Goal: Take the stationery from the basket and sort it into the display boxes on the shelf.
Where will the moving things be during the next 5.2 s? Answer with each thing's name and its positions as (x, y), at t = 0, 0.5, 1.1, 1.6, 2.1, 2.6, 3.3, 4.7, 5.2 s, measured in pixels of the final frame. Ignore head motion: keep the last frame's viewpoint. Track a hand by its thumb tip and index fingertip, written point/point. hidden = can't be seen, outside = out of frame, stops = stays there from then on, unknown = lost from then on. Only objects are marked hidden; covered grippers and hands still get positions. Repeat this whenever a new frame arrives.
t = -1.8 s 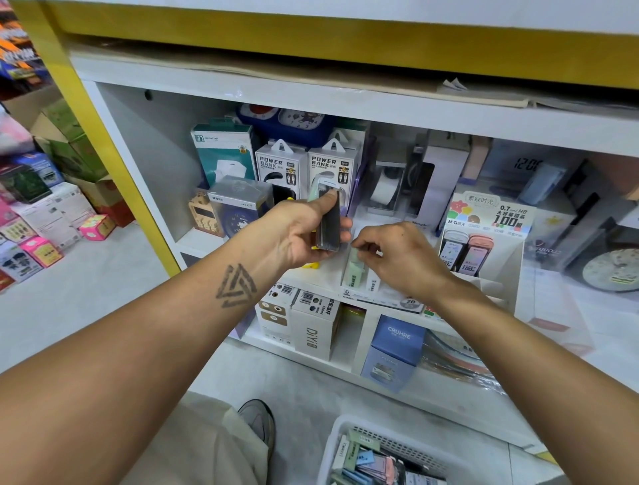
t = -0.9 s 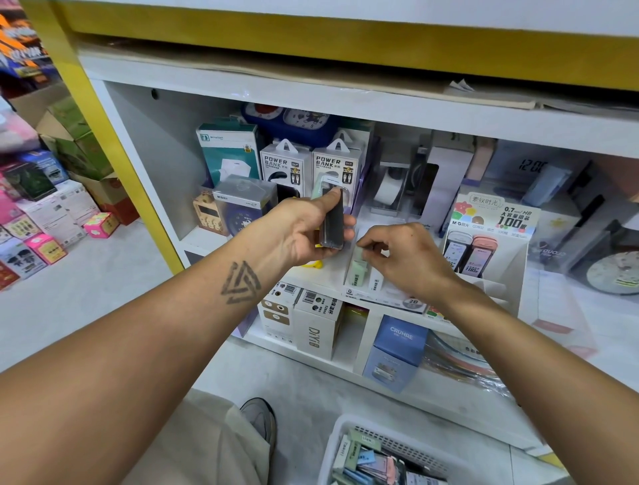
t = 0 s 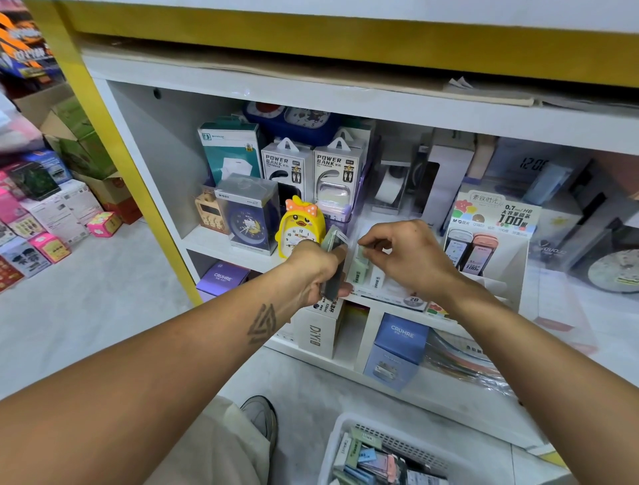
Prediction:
green eraser: (329, 241) (331, 236) (331, 237) (324, 220) (397, 230) (384, 212) (377, 213) (365, 248) hidden
dark pencil lead case with white cap: (333, 269) (336, 263) (338, 263) (330, 251) (389, 268) (369, 248) (315, 228) (322, 237) (348, 241)
left hand: (349, 247)/(341, 259) (349, 240)/(343, 250) (350, 241)/(343, 252) (342, 229)/(340, 242) (418, 255)/(407, 257) (398, 222)/(392, 240) (328, 202)/(334, 222) (329, 211)/(335, 227) (376, 216)/(366, 224)
right hand: (366, 250)/(358, 245) (371, 239)/(366, 235) (367, 242)/(360, 237) (394, 240)/(374, 227) (419, 208)/(412, 207) (403, 204)/(401, 198) (393, 222)/(396, 210) (371, 237)/(368, 234) (392, 208)/(386, 211)

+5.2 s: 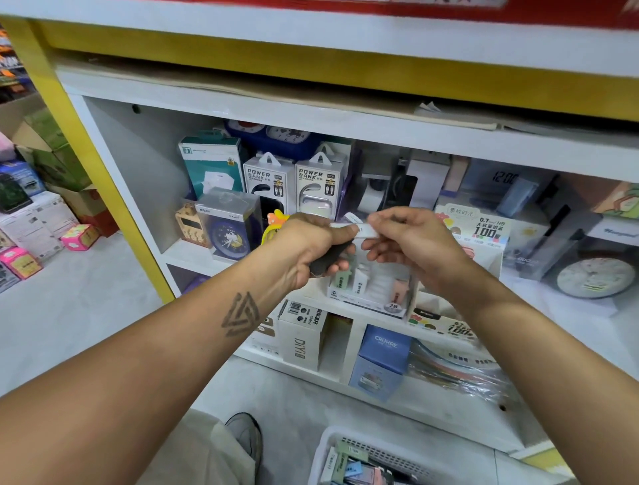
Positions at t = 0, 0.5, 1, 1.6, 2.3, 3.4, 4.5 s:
white eraser: (363, 231) (445, 247) (472, 252) (459, 268) (385, 258) hidden hidden
dark pencil lead case with white cap: (330, 254) (385, 251) (402, 249) (379, 235) (332, 236) (448, 241) (428, 261)
left hand: (357, 230)/(348, 238) (431, 251)/(427, 247) (449, 249)/(438, 239) (398, 223)/(407, 230) (342, 228)/(341, 226) (429, 263)/(432, 238) (410, 291)/(415, 276)
right hand: (373, 222)/(367, 224) (474, 243)/(464, 235) (504, 249)/(497, 237) (476, 250)/(472, 246) (394, 249)/(390, 243) (485, 226)/(488, 212) (469, 270)/(448, 267)

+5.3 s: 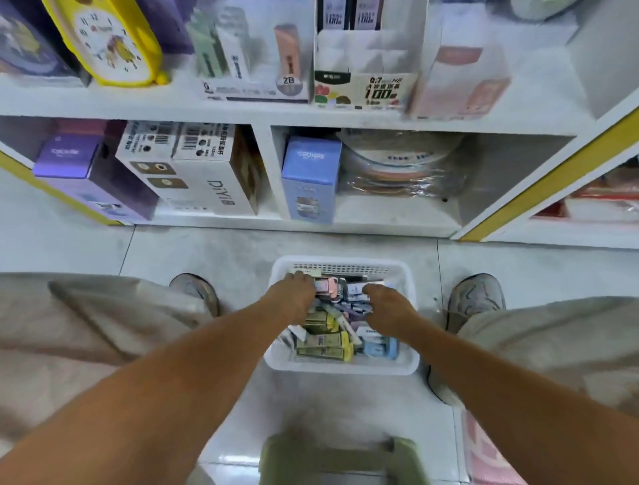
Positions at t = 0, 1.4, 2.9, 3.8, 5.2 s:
bunch of erasers and pencil lead cases: hidden hidden (323, 211) outside outside
blue eraser: hidden hidden (391, 261) outside outside
pencil lead case with yellow cap: hidden hidden (355, 225) outside outside
left hand: (297, 312)/(304, 286) (310, 312)/(323, 285) (343, 240)/(360, 209) outside outside
right hand: (367, 312)/(365, 291) (358, 312)/(351, 298) (396, 260)/(378, 229) outside outside

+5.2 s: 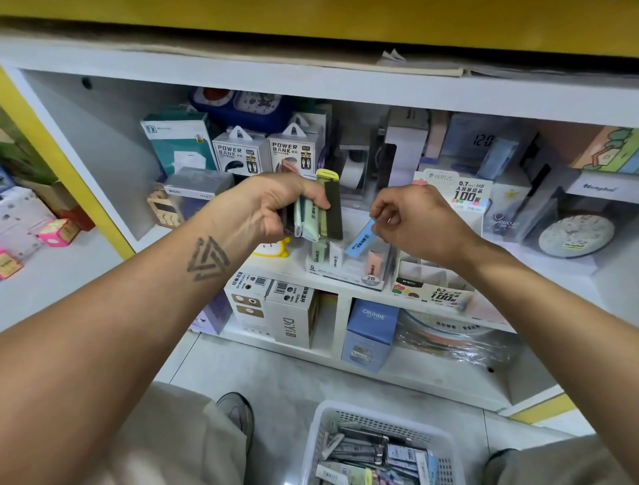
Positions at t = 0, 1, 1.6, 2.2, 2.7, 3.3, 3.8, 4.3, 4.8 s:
bunch of erasers and pencil lead cases: (308, 212) (313, 216) (380, 226) (385, 222) (390, 229) (402, 233) (376, 228) stops
blue eraser: (362, 238) (362, 261) stops
pencil lead case with yellow cap: (330, 204) (336, 210) (423, 222) (479, 243) (479, 225) (470, 237) stops
dark pencil lead case with white cap: hidden hidden hidden (410, 210) (416, 216) (436, 226) (437, 225) (438, 221) (423, 227)
blue eraser: hidden hidden (396, 205) (400, 217) (406, 225) (427, 232) (398, 224) stops
left hand: (323, 214)/(329, 203) (328, 221)/(334, 209) (411, 230)/(414, 215) (404, 226)/(403, 212) (411, 234)/(408, 219) (423, 243)/(430, 224) (396, 233)/(400, 219) stops
right hand: (380, 226)/(374, 223) (370, 251)/(358, 252) (414, 197)/(420, 194) (463, 218)/(473, 218) (484, 208)/(485, 194) (454, 194)/(450, 193) (461, 200)/(462, 194) (447, 194)/(435, 197) (428, 207)/(429, 208)

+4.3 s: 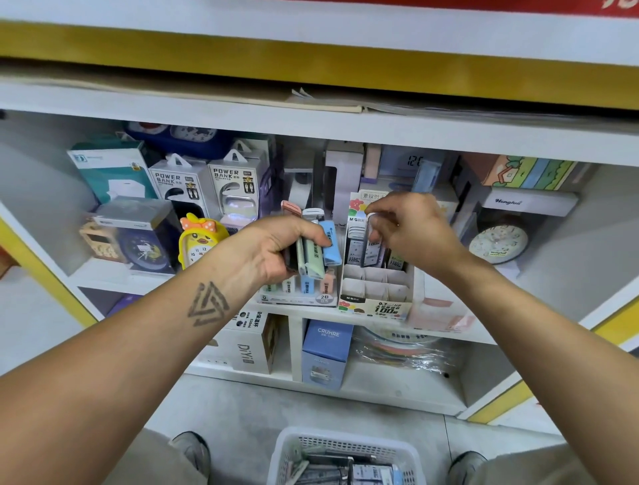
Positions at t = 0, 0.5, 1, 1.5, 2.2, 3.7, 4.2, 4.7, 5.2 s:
bunch of erasers and pencil lead cases: (309, 246) (312, 248) (326, 254) (289, 237) (259, 239) (323, 251) (306, 251) (317, 250) (283, 238)
dark pencil lead case with white cap: (372, 238) (359, 245) hidden hidden hidden hidden hidden hidden hidden
blue eraser: (329, 243) (332, 244) (351, 250) (358, 239) (314, 256) hidden hidden hidden (307, 267)
dark pencil lead case with white cap: (313, 217) (317, 218) (337, 220) (294, 208) (265, 210) (372, 242) (364, 247) hidden hidden
white eraser: hidden hidden hidden hidden hidden (346, 243) (330, 245) (342, 246) (350, 243)
left hand: (326, 253)/(329, 239) (330, 255)/(333, 238) (347, 260)/(354, 243) (310, 237)/(309, 231) (280, 241)/(276, 231) (338, 250)/(346, 234) (327, 252)/(331, 240) (341, 255)/(352, 241) (306, 230)/(304, 227)
right hand: (378, 213)/(368, 216) (363, 226)/(364, 226) (352, 226)/(355, 224) (349, 238)/(355, 231) (319, 250)/(313, 246) (390, 215)/(392, 214) (371, 229)/(365, 225) (355, 238)/(340, 223) (366, 236)/(363, 240)

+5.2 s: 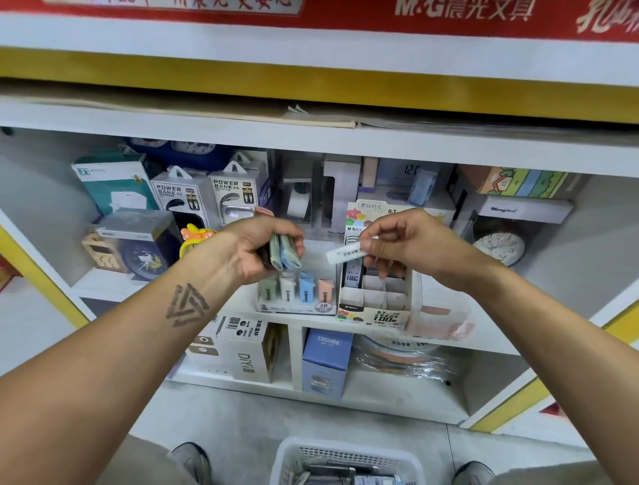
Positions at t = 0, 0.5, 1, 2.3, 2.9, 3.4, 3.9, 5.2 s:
bunch of erasers and pencil lead cases: (282, 248) (252, 241) (242, 247) (278, 243) (233, 245) (223, 251) (226, 251) (222, 240)
white eraser: (347, 252) (323, 247) (289, 263) hidden hidden hidden hidden hidden
green eraser: hidden (259, 235) (250, 237) (315, 226) (278, 245) (268, 260) stops
green eraser: hidden (246, 243) (237, 250) (279, 249) (233, 245) (224, 254) (228, 253) (286, 232)
left hand: (304, 240)/(302, 237) (273, 222)/(265, 220) (260, 223)/(257, 225) (295, 224)/(294, 223) (243, 232)/(247, 231) (232, 241)/(237, 237) (236, 240)/(245, 236) (222, 225)/(221, 221)
right hand: (363, 246)/(360, 249) (332, 229)/(326, 225) (297, 252)/(295, 247) (338, 234)/(333, 226) (292, 235)/(287, 230) (278, 244)/(272, 245) (280, 252)/(263, 253) (294, 219)/(289, 210)

